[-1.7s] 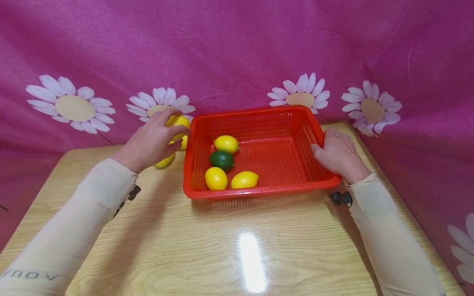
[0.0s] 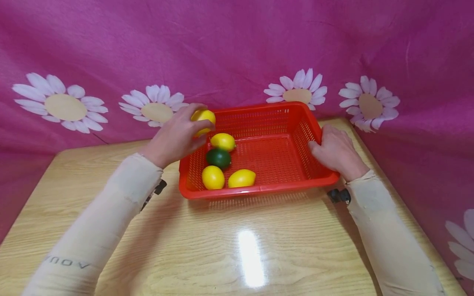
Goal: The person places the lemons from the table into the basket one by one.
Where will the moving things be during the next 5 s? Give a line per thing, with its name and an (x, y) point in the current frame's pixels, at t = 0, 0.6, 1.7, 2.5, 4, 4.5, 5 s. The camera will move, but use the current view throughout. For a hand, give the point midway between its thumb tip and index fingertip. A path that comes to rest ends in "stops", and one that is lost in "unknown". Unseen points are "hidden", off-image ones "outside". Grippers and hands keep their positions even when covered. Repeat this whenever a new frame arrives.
yellow lemon: (203, 122) (215, 118) (246, 118) (251, 136) (247, 157) stops
left hand: (215, 135) (226, 130) (255, 132) (259, 147) (257, 164) stops

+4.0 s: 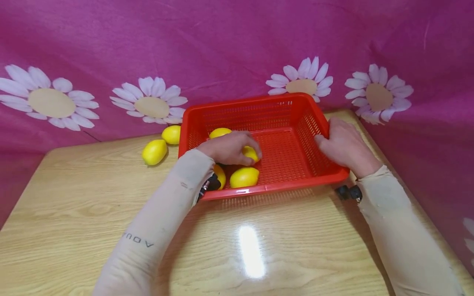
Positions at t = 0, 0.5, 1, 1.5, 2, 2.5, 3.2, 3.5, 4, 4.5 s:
left hand: (260, 161) (260, 163) (261, 162) (260, 162) (261, 161) (261, 159) (262, 154) (262, 152) (262, 150) (250, 142)

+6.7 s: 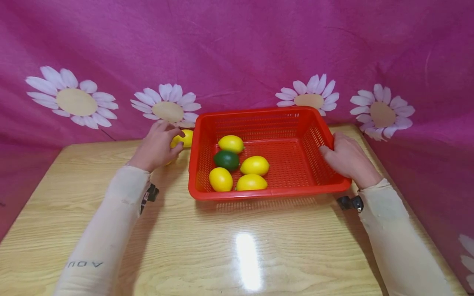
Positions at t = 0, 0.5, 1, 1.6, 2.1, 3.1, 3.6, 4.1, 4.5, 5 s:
left hand: (188, 142) (183, 151) (184, 154) stops

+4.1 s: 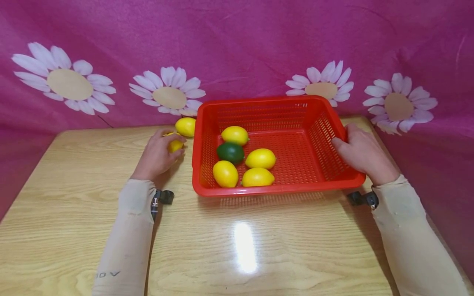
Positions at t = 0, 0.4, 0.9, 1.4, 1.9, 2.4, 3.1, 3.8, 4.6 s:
yellow lemon: (173, 143) (173, 143) (173, 143) (172, 143) (170, 140) (168, 133) (169, 126) (182, 125) (205, 135)
left hand: (189, 146) (189, 146) (188, 147) (188, 146) (187, 143) (184, 138) (187, 132) (201, 132) (223, 145)

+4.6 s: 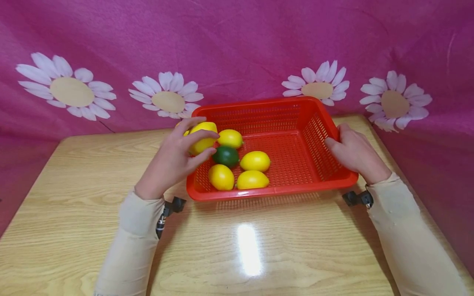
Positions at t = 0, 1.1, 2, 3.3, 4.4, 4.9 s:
yellow lemon: (202, 137) (225, 154) (230, 161) (234, 164) stops
left hand: (221, 147) (239, 166) (243, 172) (245, 177) (249, 174) (246, 170)

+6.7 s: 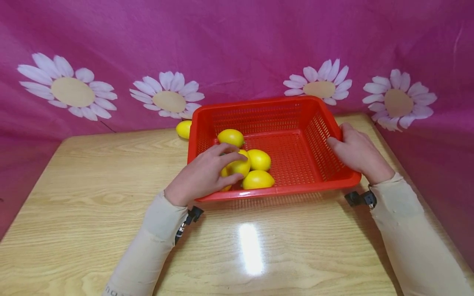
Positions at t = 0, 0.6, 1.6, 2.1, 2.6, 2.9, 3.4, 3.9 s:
left hand: (247, 169) (244, 167) (217, 154) (201, 141) (186, 130) (185, 131) (191, 137) (197, 135)

